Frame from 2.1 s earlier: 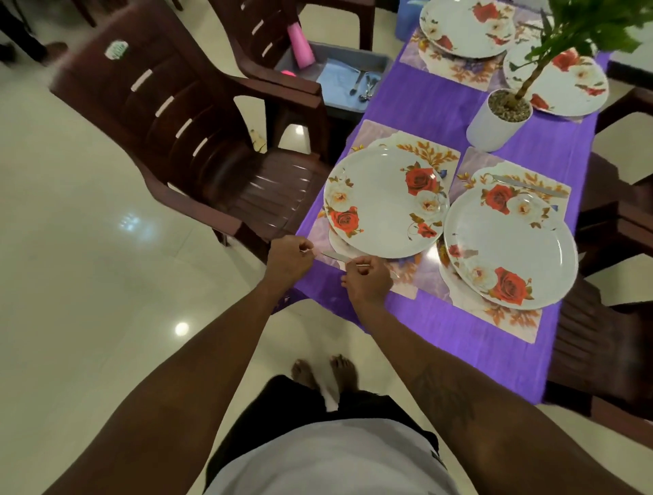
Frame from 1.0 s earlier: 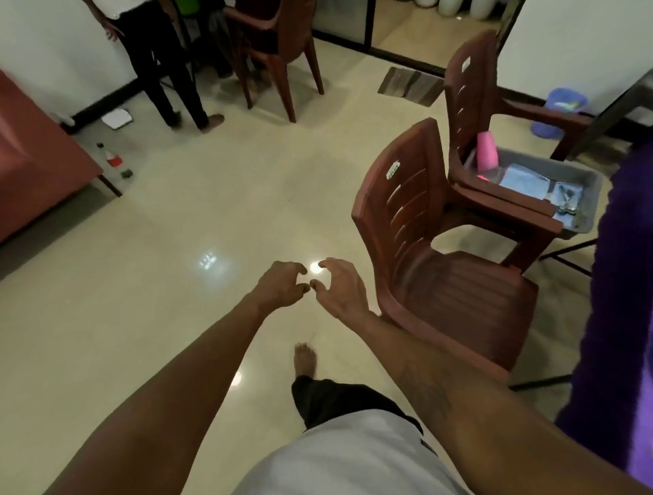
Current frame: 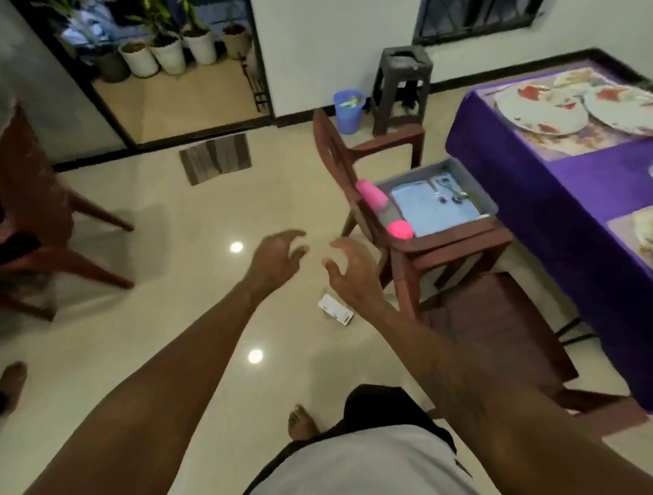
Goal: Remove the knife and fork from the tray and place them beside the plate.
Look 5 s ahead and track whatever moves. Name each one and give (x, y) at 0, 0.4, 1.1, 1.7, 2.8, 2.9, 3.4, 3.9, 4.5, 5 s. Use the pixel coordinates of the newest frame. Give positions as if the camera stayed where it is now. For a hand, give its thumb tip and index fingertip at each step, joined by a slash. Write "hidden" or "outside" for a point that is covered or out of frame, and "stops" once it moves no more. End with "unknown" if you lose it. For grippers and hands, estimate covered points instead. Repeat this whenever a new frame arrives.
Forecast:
bunch of silver forks: (437, 190) (437, 190) (437, 190) (436, 193) (500, 189) (505, 191) (559, 220) (603, 219) (590, 220) (615, 219)
silver fork: hidden hidden hidden hidden hidden hidden (574, 234) (636, 229) stops
left hand: (304, 249)/(301, 237) (394, 162)/(391, 156) (437, 171)/(437, 171) (430, 197)/(436, 197) (504, 188)/(502, 191) (512, 191)/(510, 194) (571, 216)/(568, 220) (609, 214)/(608, 216) (599, 216)/(596, 219) (623, 216)/(620, 218)
right hand: (329, 262)/(335, 248) (402, 177)/(413, 173) (441, 186)/(450, 190) (437, 210)/(439, 214) (504, 184)/(500, 188) (509, 188)/(507, 191) (574, 228)/(575, 231) (638, 227)/(641, 229) (641, 219)/(644, 227) (643, 221)/(650, 231)

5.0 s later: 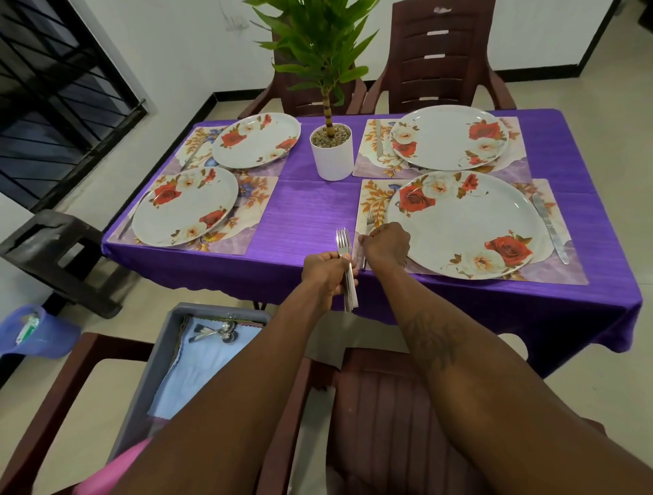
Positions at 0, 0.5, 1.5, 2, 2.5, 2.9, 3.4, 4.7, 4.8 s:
bunch of silver forks: (347, 270) (288, 280) (176, 288) (189, 287) (171, 298) (157, 391) outside outside outside
silver fork: hidden hidden (221, 250) (234, 227) (228, 228) (228, 228) (228, 228) (228, 228) hidden
left hand: (348, 259)/(348, 260) (286, 267)/(286, 272) (176, 280)/(175, 282) (190, 277)/(192, 280) (171, 287)/(177, 291) (165, 376)/(176, 389) outside outside outside
right hand: (364, 234)/(377, 234) (291, 259)/(294, 277) (221, 252)/(220, 252) (232, 230)/(242, 228) (215, 261)/(215, 269) (158, 365)/(153, 386) outside outside outside

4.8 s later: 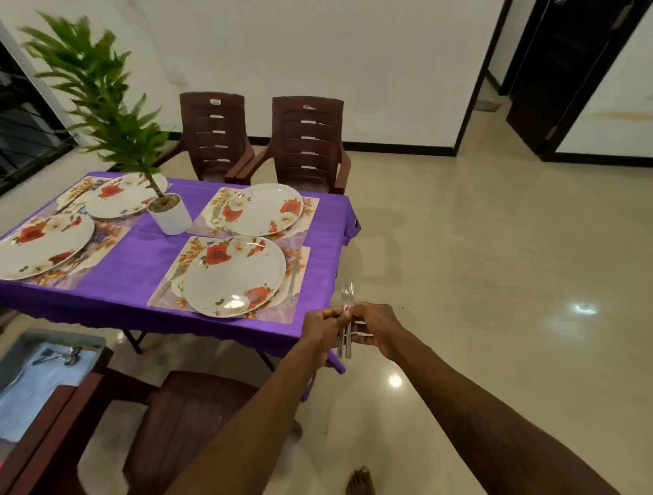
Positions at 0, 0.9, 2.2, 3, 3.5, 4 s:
bunch of silver forks: (347, 319) (370, 179) hidden hidden hidden hidden
silver fork: hidden hidden (311, 179) (310, 180) (304, 157) (304, 157)
silver fork: hidden hidden (298, 181) (291, 182) (274, 165) (219, 165)
left hand: (348, 315)/(350, 315) (370, 174)/(369, 179) (303, 202)/(305, 206) (305, 207)/(308, 208) (270, 172)/(273, 177) (217, 173)/(221, 172)
right hand: (351, 315)/(344, 313) (368, 172)/(366, 174) (304, 187)/(301, 189) (296, 188)/(292, 192) (277, 169)/(275, 170) (226, 168)/(224, 171)

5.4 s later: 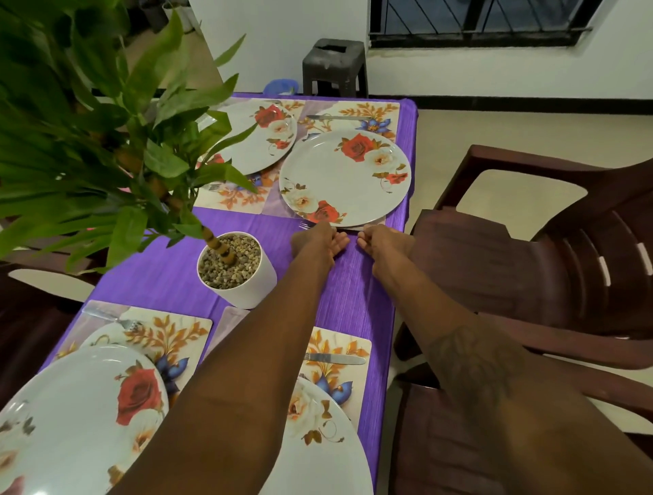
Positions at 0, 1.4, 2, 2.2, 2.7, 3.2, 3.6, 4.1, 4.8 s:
silver fork: (337, 229) (336, 211) (342, 212) stops
left hand: (329, 232)/(332, 234) (319, 217)/(311, 207) (315, 289)/(313, 281) (272, 388)/(271, 384) outside outside outside outside outside
right hand: (365, 230)/(369, 232) (369, 212)/(374, 217) (367, 274)/(368, 276) (321, 353)/(322, 352) outside outside outside outside outside

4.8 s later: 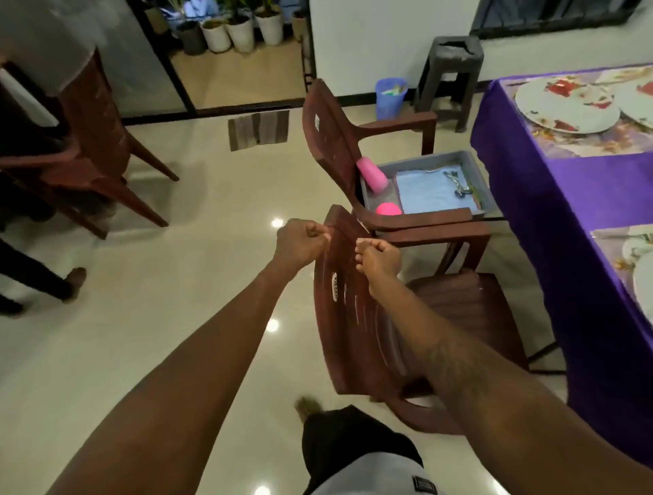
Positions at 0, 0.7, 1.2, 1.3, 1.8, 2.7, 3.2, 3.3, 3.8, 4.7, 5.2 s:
bunch of silver spoons: (458, 185) (458, 185) (458, 185) (458, 185) (458, 185) (452, 177) (454, 160) (452, 158) (442, 142) (416, 165) (460, 174)
left hand: (326, 238)/(328, 234) (343, 166)/(347, 167) (395, 138)/(397, 139) (403, 139)/(405, 141) (443, 175)/(445, 174) (445, 175)/(452, 176) (451, 164)/(450, 166) (451, 161)/(451, 163) (441, 144)/(440, 149) (419, 166)/(421, 167) (463, 185)/(462, 181)
right hand: (361, 246)/(359, 244) (369, 182)/(367, 184) (402, 150)/(401, 156) (410, 148)/(408, 154) (445, 185)/(444, 187) (449, 192)/(446, 195) (458, 173)/(455, 175) (460, 162)/(457, 163) (449, 140)/(443, 144) (426, 163)/(423, 170) (486, 194)/(481, 198)

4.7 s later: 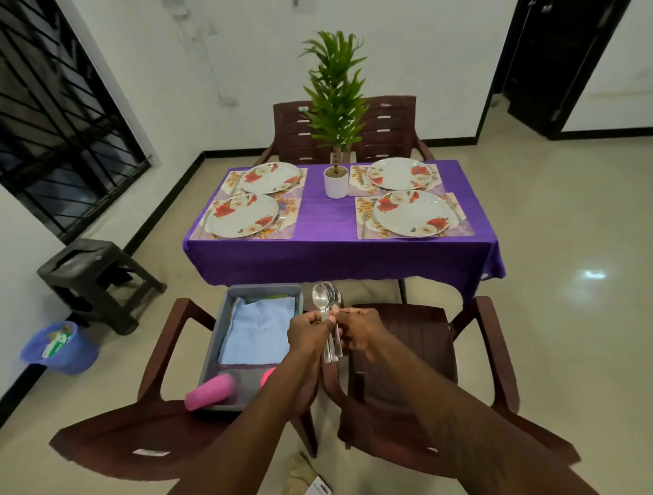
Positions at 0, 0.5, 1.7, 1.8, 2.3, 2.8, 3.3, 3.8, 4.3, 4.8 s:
bunch of silver spoons: (329, 320) (355, 287) (331, 236) (328, 234) (279, 226) (264, 233) (295, 228) (418, 252) (523, 254) (534, 209)
silver spoon: hidden (367, 283) (366, 221) stops
left hand: (337, 317)/(336, 316) (363, 289)/(363, 288) (334, 237)/(333, 239) (330, 234)/(329, 236) (283, 226)/(282, 226) (268, 233)/(267, 234) (299, 228)/(299, 230) (427, 255)/(429, 256) (527, 254)/(526, 255) (539, 208)/(531, 210)
right hand: (334, 310)/(333, 317) (370, 277)/(368, 281) (363, 215)/(363, 216) (346, 215)/(346, 220) (290, 225)/(291, 227) (286, 221)/(289, 222) (302, 225)/(302, 230) (428, 254)/(421, 253) (527, 250)/(521, 251) (540, 205)/(531, 207)

